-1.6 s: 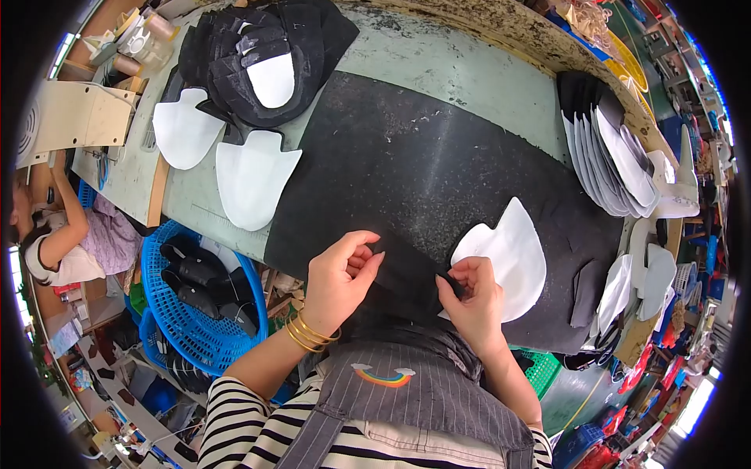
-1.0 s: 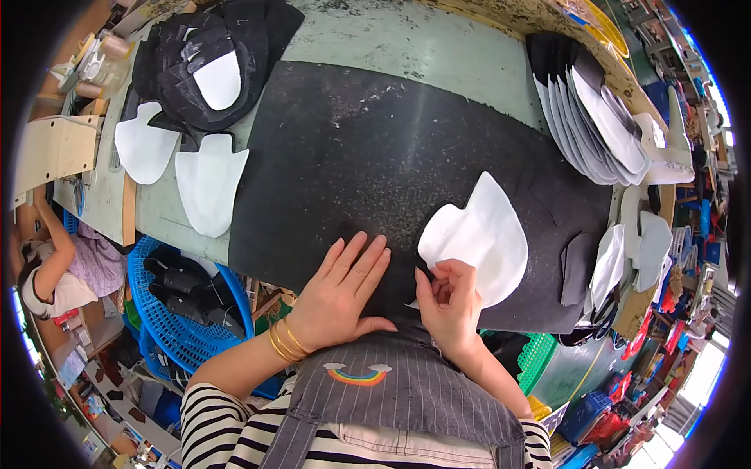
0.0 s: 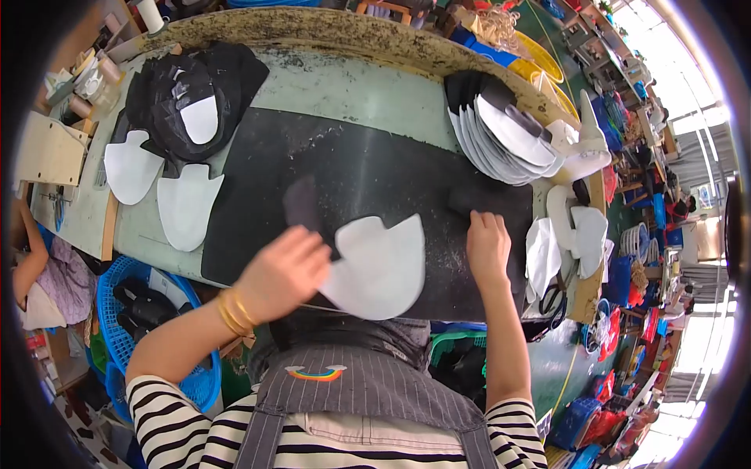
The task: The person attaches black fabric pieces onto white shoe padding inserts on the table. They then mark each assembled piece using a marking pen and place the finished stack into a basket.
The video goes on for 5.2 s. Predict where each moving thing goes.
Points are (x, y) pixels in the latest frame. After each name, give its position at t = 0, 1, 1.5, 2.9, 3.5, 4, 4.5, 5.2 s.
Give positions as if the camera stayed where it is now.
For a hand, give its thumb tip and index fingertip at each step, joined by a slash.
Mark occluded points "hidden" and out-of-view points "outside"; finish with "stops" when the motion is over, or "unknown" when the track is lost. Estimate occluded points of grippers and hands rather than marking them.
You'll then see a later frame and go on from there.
white shoe padding insert: (375, 267) (327, 264) (327, 264) (422, 222) (519, 135) stops
white shoe padding insert: (188, 206) (188, 206) (188, 206) (186, 203) (262, 167) (400, 238) stops
long black fabric strip: (303, 209) (299, 175) (299, 175) (351, 144) hidden hidden hidden hidden
long black fabric strip: (502, 255) (502, 255) (502, 255) hidden (503, 259) (494, 270) (328, 241) (320, 252)
small rounded black fabric piece: (472, 202) (338, 221) (349, 216) (414, 157) hidden hidden hidden hidden
left hand: (312, 275)/(325, 259) (311, 225)/(304, 228) (328, 238)/(330, 208) (212, 227)/(196, 201) (268, 234)/(272, 203) (365, 365)/(340, 367) (295, 238)/(296, 232) (290, 219)/(277, 204)
right hand: (475, 228)/(474, 215) (355, 231)/(367, 242) (352, 224)/(366, 236) (475, 198)/(505, 162) (515, 269)/(517, 267) (492, 283)/(500, 277) (350, 274)/(365, 261) (339, 248)/(354, 235)

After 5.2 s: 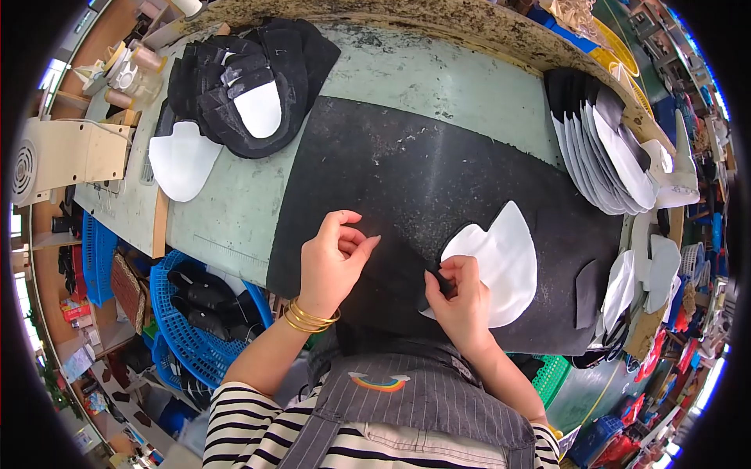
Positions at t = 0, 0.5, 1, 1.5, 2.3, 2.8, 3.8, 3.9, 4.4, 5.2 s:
white shoe padding insert: (495, 265) (495, 265) (494, 273) (446, 313) (446, 313) (446, 313) (624, 220) (646, 170) (622, 157) (622, 157)
white shoe padding insert: (183, 162) (183, 162) (183, 162) (183, 162) (183, 162) (183, 162) (185, 157) (183, 157) (217, 204) (484, 260)
long black fabric strip: (401, 265) (414, 291) (406, 253) (372, 220) (372, 220) (372, 220) (572, 80) (622, 64) hidden hidden
long black fabric strip: (587, 293) (587, 293) (587, 293) (587, 293) (587, 293) (587, 293) (587, 293) (587, 293) (586, 282) (456, 334)
small rounded black fabric piece: hidden hidden (570, 230) (457, 309) (441, 256) (455, 249) (640, 131) (659, 116) hidden hidden
left hand: (374, 239)/(358, 220) (410, 326)/(411, 256) (425, 324)/(438, 293) (437, 338)/(432, 306) (426, 272)/(418, 245) (451, 322)/(445, 258) (194, 197)/(178, 182) (190, 201)/(183, 186) (208, 240)/(201, 223) (461, 354)/(461, 308)
right hand: (427, 276)/(447, 265) (436, 286)/(455, 278) (547, 247)/(558, 234) (477, 305)/(476, 290) (453, 259)/(466, 267) (462, 253)/(472, 268) (672, 214)/(696, 191) (682, 175)/(692, 164) (587, 301)/(591, 296) (480, 347)/(487, 341)

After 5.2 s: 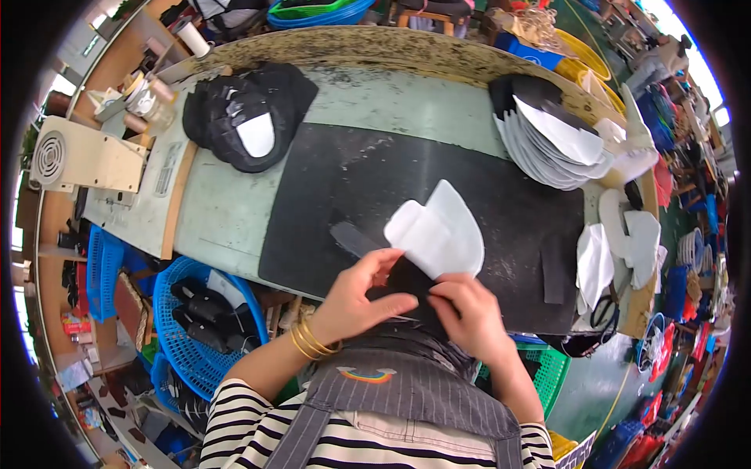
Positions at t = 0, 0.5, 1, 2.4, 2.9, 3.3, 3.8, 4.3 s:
long black fabric strip: (408, 287) (352, 240) (352, 242) (357, 234) stops
small rounded black fabric piece: hidden hidden hidden hidden hidden (488, 425) (485, 397) (413, 275)
left hand: (409, 295)/(409, 262) (325, 219)/(317, 193) (326, 216)/(314, 193) (369, 295)/(376, 244) (367, 265)/(388, 248) (331, 269)/(357, 259) (469, 402)/(492, 366) (387, 277)/(387, 274)
right hand: (433, 300)/(436, 289) (371, 242)/(382, 221) (372, 241)/(386, 221) (409, 306)/(411, 280) (487, 436)/(485, 438) (479, 429)/(479, 430) (494, 388)/(507, 383) (429, 271)/(433, 270)

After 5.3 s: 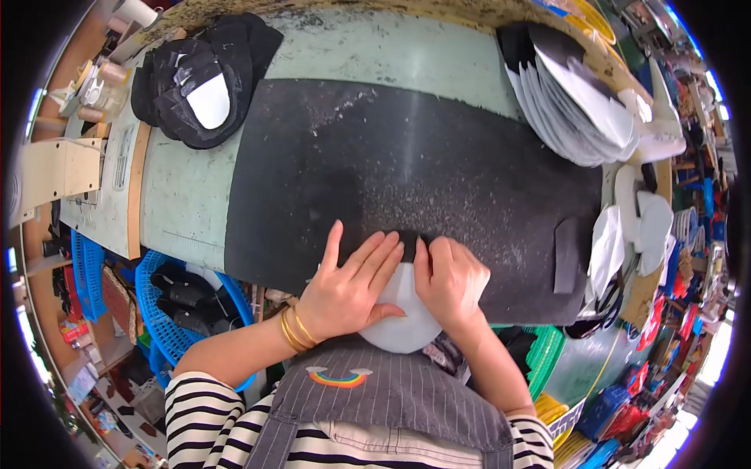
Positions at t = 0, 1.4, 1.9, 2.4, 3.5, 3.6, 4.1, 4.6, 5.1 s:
white shoe padding insert: (402, 311) (636, 116) (577, 82) (405, 184) (368, 277) (361, 297) (315, 327) (323, 329) hidden
long black fabric strip: (338, 199) outside (544, 25) (309, 47) (292, 131) (283, 137) (274, 179) hidden hidden
small rounded black fabric piece: (408, 244) (652, 63) (583, 56) (460, 75) (335, 184) (335, 205) (322, 247) (306, 282) hidden
stack of white inserts with black fabric: (566, 106) (566, 106) (570, 105) (413, 156) (379, 198) (371, 204) (347, 200) stops
thin marking pen with blue tip: hidden hidden hidden hidden hidden (568, 285) (382, 326) (474, 314) (384, 298)
left hand: (402, 310)/(394, 249) (620, 64)/(596, 34) (574, 69)/(562, 79) (344, 157)/(359, 145) (338, 238)/(300, 156) (339, 254)/(299, 182) (314, 262)/(299, 231) (304, 289)/(300, 274) (305, 291)/(315, 279)
right hand: (423, 242)/(436, 261) (662, 123)/(684, 128) (616, 111)/(592, 105) (536, 192)/(484, 131) (626, 188)/(627, 122) (474, 292)/(460, 238) (358, 281)/(340, 273) (421, 275)/(412, 264) (354, 268)/(333, 260)

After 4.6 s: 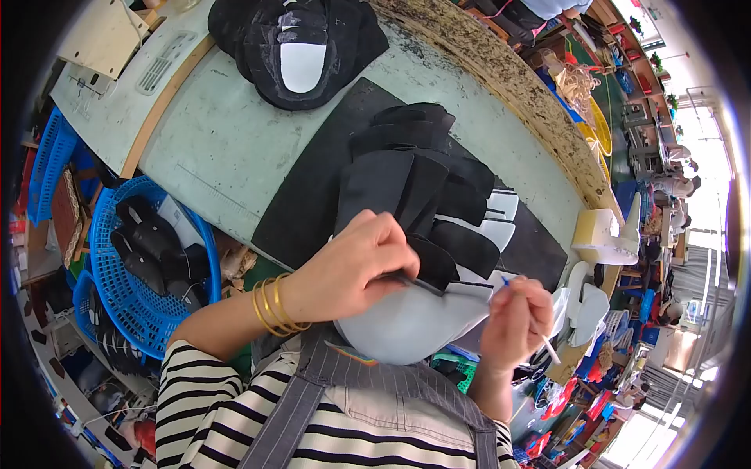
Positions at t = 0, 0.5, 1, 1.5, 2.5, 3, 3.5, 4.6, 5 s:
thin marking pen with blue tip: (532, 320) (464, 306) (515, 289) (470, 300) (464, 289) (480, 277) (493, 280) (501, 301) (464, 298)
left hand: (392, 287)/(408, 275) (379, 288)/(400, 280) (370, 325)/(405, 307) (380, 307)/(409, 287) (385, 308)/(404, 273) (372, 315)/(390, 286) (397, 311)/(411, 258) (394, 361)/(411, 292) (394, 349)/(399, 279)
right hand: (498, 296)/(503, 288) (438, 280)/(433, 271) (485, 286)/(479, 277) (438, 286)/(437, 273) (433, 269)/(431, 259) (448, 276)/(443, 265) (461, 272)/(458, 263) (468, 294)/(469, 282) (438, 284)/(437, 272)

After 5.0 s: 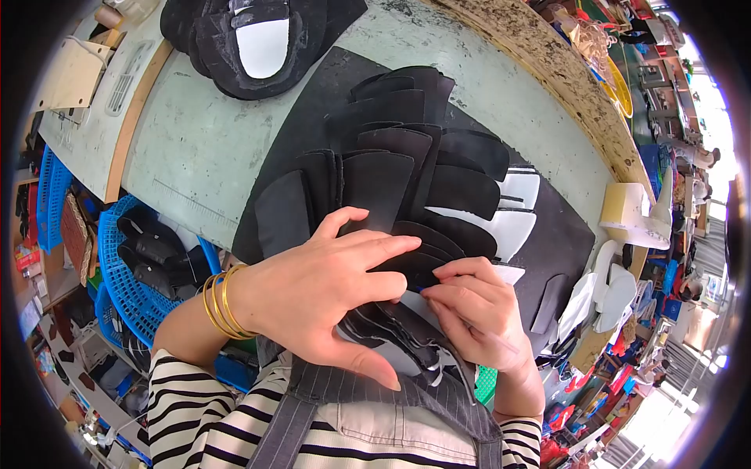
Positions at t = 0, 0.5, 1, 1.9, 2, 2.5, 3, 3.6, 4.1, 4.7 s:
thin marking pen with blue tip: (467, 319) (476, 300) (501, 278) (486, 293) (481, 293) (484, 303) (505, 279) (511, 231) (501, 250) (497, 191)
left hand: (374, 390)/(383, 302) (367, 388)/(397, 291) (358, 387)/(396, 296) (380, 367)/(404, 278) (384, 364)/(406, 278) (373, 378)/(430, 264) (400, 354)/(426, 253) (407, 339)/(423, 265) (359, 377)/(399, 282) (298, 317)/(257, 181)
right hand: (437, 299)/(434, 288) (445, 280)/(441, 270) (469, 271)/(461, 260) (449, 282)/(446, 269) (453, 282)/(448, 273) (456, 289)/(451, 279) (478, 261)/(473, 250) (480, 217)/(477, 205) (466, 245)/(458, 236) (474, 194)/(477, 163)

